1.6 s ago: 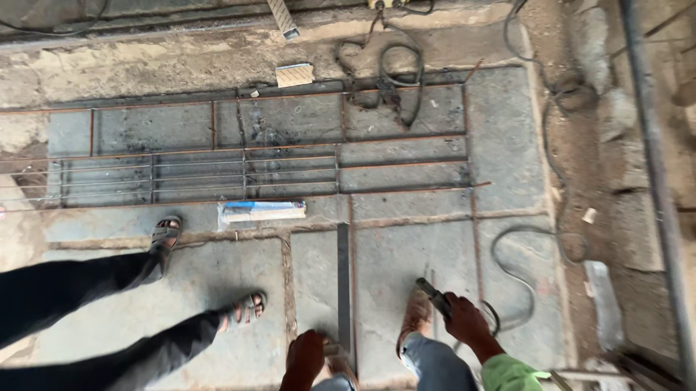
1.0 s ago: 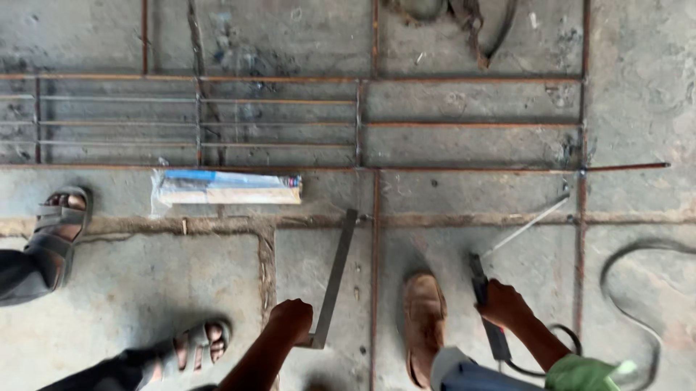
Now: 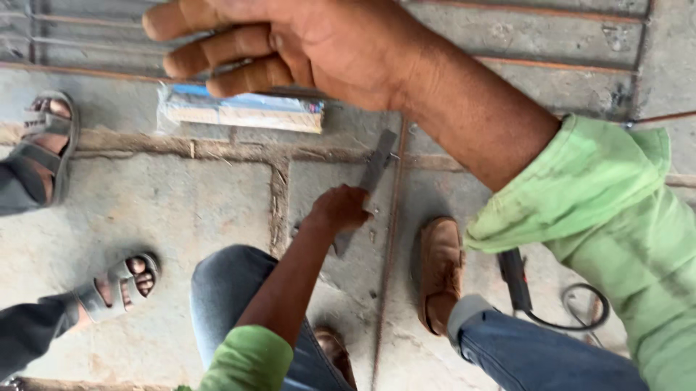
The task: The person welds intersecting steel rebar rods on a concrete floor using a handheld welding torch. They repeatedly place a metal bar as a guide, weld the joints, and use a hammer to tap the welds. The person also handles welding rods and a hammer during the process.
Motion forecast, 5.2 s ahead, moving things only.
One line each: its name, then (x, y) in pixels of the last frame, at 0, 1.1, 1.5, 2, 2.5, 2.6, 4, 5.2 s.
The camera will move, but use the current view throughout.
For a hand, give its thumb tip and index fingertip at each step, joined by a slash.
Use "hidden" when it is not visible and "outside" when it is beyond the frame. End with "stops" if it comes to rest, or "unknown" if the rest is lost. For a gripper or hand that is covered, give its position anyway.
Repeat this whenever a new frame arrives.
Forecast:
steel try square: (368, 182) (363, 197) stops
short rebar piece: hidden (416, 90) (415, 86) (414, 86) (418, 77) (402, 86) (413, 100) (419, 93)
left hand: (370, 219)/(363, 202) (421, 94)/(420, 72) (416, 84)/(419, 71) (407, 84)/(419, 69) (413, 69)/(419, 71) (396, 78)/(401, 82) (409, 103)/(418, 84) (416, 94)/(426, 81)
right hand: outside/(177, 11) (414, 102)/(406, 90) (408, 102)/(407, 84) (401, 97)/(401, 84) (408, 98)/(403, 87) (409, 100)/(408, 81) (406, 102)/(401, 73) (409, 100)/(410, 93)

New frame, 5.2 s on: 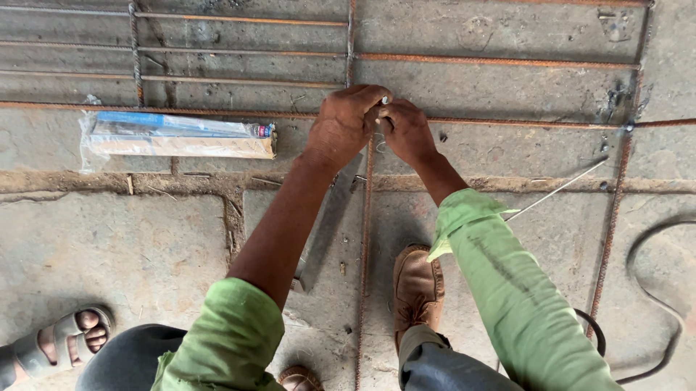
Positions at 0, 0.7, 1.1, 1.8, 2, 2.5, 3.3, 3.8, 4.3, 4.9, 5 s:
welding electrode holder with rod: (497, 302) (497, 302) (497, 302) (497, 302) (497, 302) (497, 302) (522, 312) (478, 303) (464, 284) (452, 278) (449, 275)
left hand: (376, 109)/(387, 95) (378, 116)/(391, 94) (378, 115)/(387, 95) (376, 116)/(386, 97) (375, 116)/(384, 96) (370, 116)/(381, 102) (364, 112)/(378, 99) (367, 111)/(378, 98) (368, 113)/(377, 102) (365, 98)/(380, 94) (371, 107)/(377, 93)
right hand: (373, 112)/(373, 105) (372, 117)/(372, 108) (376, 118)/(371, 114) (371, 117)/(371, 113) (372, 115)/(372, 103) (485, 255)/(507, 236) (455, 332)/(515, 281) (426, 314)/(479, 255) (433, 294)/(467, 247) (438, 284)/(461, 245) (438, 281)/(460, 243)

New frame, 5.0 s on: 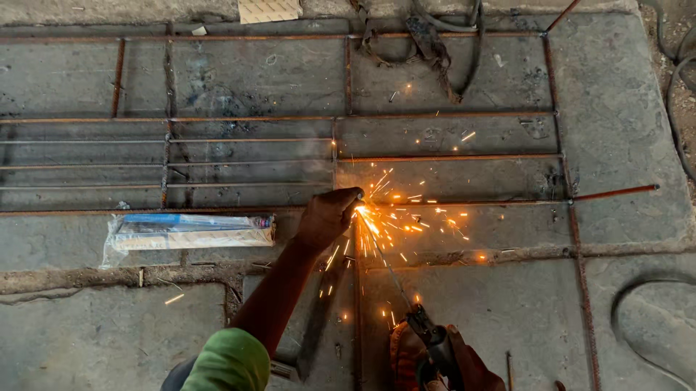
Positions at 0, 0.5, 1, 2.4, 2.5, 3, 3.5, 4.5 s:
steel try square: (320, 307) (320, 307) (320, 307) (320, 307) (320, 307) (329, 277) (395, 281) (378, 192)
welding electrode holder with rod: (437, 350) (429, 344) (420, 342) (472, 363) (470, 361) (446, 356) stops
left hand: (356, 204)/(360, 192) (350, 199)/(359, 194) (348, 206)/(356, 192) (361, 207)/(359, 194) (361, 206)/(359, 193) (337, 282)/(322, 265) (391, 291)/(389, 296) (352, 203)/(360, 190)
right hand: (439, 367)/(454, 322) (433, 365)/(448, 319) (425, 357)/(442, 313) (459, 381)/(497, 358) (456, 376)/(495, 355) (438, 337)/(464, 314) (374, 344)/(373, 291) (379, 205)/(378, 200)

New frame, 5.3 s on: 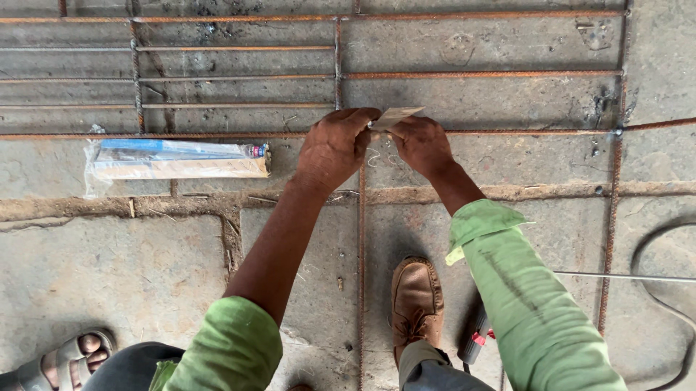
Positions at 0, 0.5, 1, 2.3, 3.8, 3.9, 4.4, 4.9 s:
steel try square: (394, 118) (521, 118) (491, 164) (390, 110) (390, 111) (390, 107) (389, 113) (390, 114)
left hand: (367, 132)/(375, 114) (360, 131)/(372, 116) (356, 132)/(364, 125) (362, 127)/(370, 115) (358, 129)/(367, 120) (357, 130)/(367, 119) (359, 129)/(365, 122) (350, 133)/(361, 118)
right hand: (389, 134)/(387, 125) (442, 133)/(438, 139) (420, 139)/(410, 152) (390, 134)/(389, 131) stops

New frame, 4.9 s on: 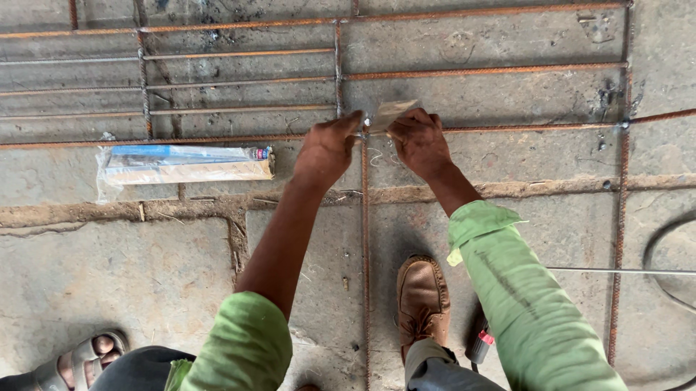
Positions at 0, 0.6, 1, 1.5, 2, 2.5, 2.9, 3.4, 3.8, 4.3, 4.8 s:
steel try square: (393, 112) (423, 138) (269, 182) (315, 142) (324, 151) (306, 156) (303, 161) (325, 148) (319, 157) (305, 168) (412, 229)
left hand: (353, 132)/(364, 118) (381, 175)/(373, 161) (352, 187)/(347, 190) (366, 165)/(358, 163) (364, 162)/(358, 162) (362, 160)/(356, 161) (362, 162)/(355, 170) (363, 161)/(358, 161) (361, 163)/(356, 166) (359, 167)/(353, 178) (374, 176)/(370, 164)
right hand: (393, 133)/(391, 130) (380, 173)/(380, 163) (367, 220)/(365, 188) (402, 236)/(407, 215) (403, 233)/(406, 216) (404, 234)/(405, 217) (404, 234)/(406, 217) (403, 234)/(404, 219) (401, 234)/(403, 218) (401, 239)/(402, 225) (445, 200)/(393, 212)

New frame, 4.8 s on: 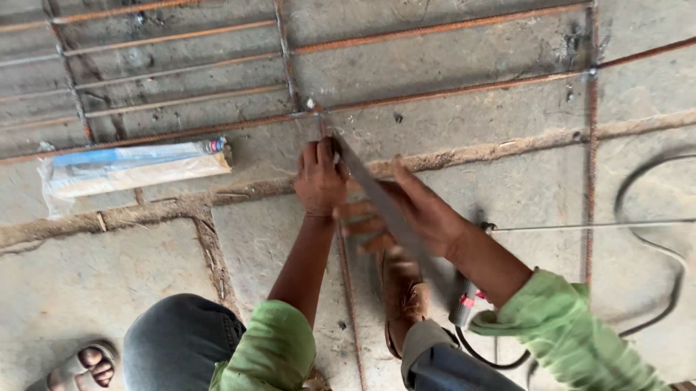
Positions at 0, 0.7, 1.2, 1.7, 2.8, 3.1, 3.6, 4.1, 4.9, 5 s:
steel try square: (381, 202) (434, 232) (426, 250) (423, 118) (371, 174) (287, 132) (283, 116) (266, 136) (285, 120) (294, 113)
left hand: (336, 152)/(329, 140) (332, 126)/(318, 93) (326, 109)/(330, 94) (321, 109)/(328, 100) (346, 197)/(341, 184) (329, 156)/(323, 157) (325, 144)/(320, 146) (322, 145)/(317, 147) (327, 145)/(319, 144) (328, 144)/(320, 141)
right hand: (404, 171)/(356, 189) (441, 248)/(449, 224) (442, 225)/(424, 198) (433, 154)/(432, 125) (386, 172)/(352, 201) (364, 277)/(357, 264) (363, 284)/(363, 263) (371, 269)/(373, 256) (379, 262)/(377, 256) (379, 261)/(378, 255)

